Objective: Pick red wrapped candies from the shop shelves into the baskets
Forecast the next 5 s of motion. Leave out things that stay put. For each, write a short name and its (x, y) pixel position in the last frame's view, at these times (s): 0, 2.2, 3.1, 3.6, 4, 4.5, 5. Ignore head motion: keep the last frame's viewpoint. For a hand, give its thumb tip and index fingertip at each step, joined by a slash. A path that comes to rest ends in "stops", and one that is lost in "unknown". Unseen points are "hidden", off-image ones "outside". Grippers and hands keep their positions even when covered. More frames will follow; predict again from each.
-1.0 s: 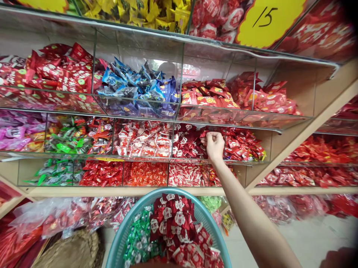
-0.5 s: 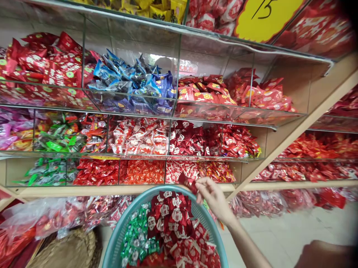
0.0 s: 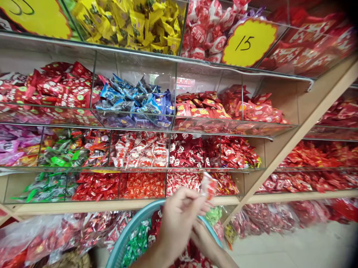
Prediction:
red wrapped candy with white label: (208, 186) hidden hidden (151, 214) (148, 227) (157, 226) (161, 226)
red wrapped candy with white label: hidden (187, 148) (165, 219) (204, 221) (206, 232) (205, 236) (197, 230)
left hand: (205, 198)/(204, 202) (160, 233)/(161, 243) (163, 205)/(173, 204) (150, 209)/(154, 205) (152, 218)/(152, 215) (161, 226)/(154, 218) (164, 232)/(162, 219)
right hand: (185, 226)/(183, 227) (185, 146)/(191, 151) (178, 235)/(166, 224) (209, 228)/(209, 231) (211, 238)/(212, 244) (209, 240)/(211, 249) (201, 233)/(202, 243)

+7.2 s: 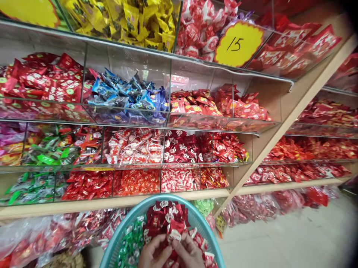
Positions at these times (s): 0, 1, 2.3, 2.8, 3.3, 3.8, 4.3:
red wrapped candy with white label: (176, 234) (139, 222) (146, 222) hidden hidden hidden hidden
red wrapped candy with white label: hidden hidden hidden (186, 149) (195, 159) (168, 204) (167, 217)
left hand: (174, 248)/(176, 240) (141, 223)/(137, 215) (146, 225)/(146, 221) unknown
right hand: (176, 243)/(176, 244) (180, 235)/(179, 233) (191, 156)/(191, 155) (187, 149)/(187, 152) (194, 161)/(193, 165) (184, 215)/(180, 205) (177, 215)/(175, 223)

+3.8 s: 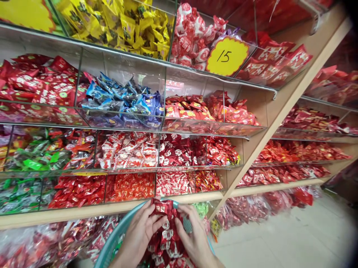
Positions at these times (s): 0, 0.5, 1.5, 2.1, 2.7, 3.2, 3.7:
red wrapped candy with white label: (162, 208) (161, 222) (161, 256) (158, 236) outside (148, 263) (146, 256)
left hand: (157, 208)/(155, 200) (154, 221)/(153, 220) (153, 251)/(154, 258) (151, 230)/(151, 214) (150, 252)/(149, 254) (148, 241)/(150, 244) (147, 258)/(147, 253)
right hand: (179, 219)/(175, 208) (171, 219)/(170, 227) (173, 253)/(173, 262) (178, 239)/(175, 224) (167, 260)/outside (162, 260)/(162, 251) (152, 259)/(148, 255)

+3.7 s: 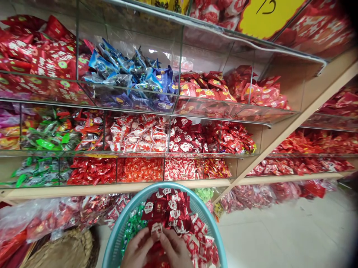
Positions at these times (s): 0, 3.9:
right hand: (162, 235)/(158, 230) (183, 136)/(183, 140)

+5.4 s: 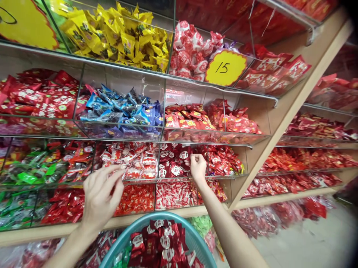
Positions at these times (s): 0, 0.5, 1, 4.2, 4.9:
red wrapped candy with white label: (195, 159) (172, 217) (147, 230) (191, 247) (198, 236)
left hand: (121, 183)/(126, 173) (168, 216)/(168, 207) (144, 234)/(144, 229) outside (196, 243)/(194, 251)
right hand: (192, 154)/(191, 157) (185, 209)/(184, 216) (187, 236)/(185, 235) (189, 233)/(193, 236) (205, 227)/(204, 232)

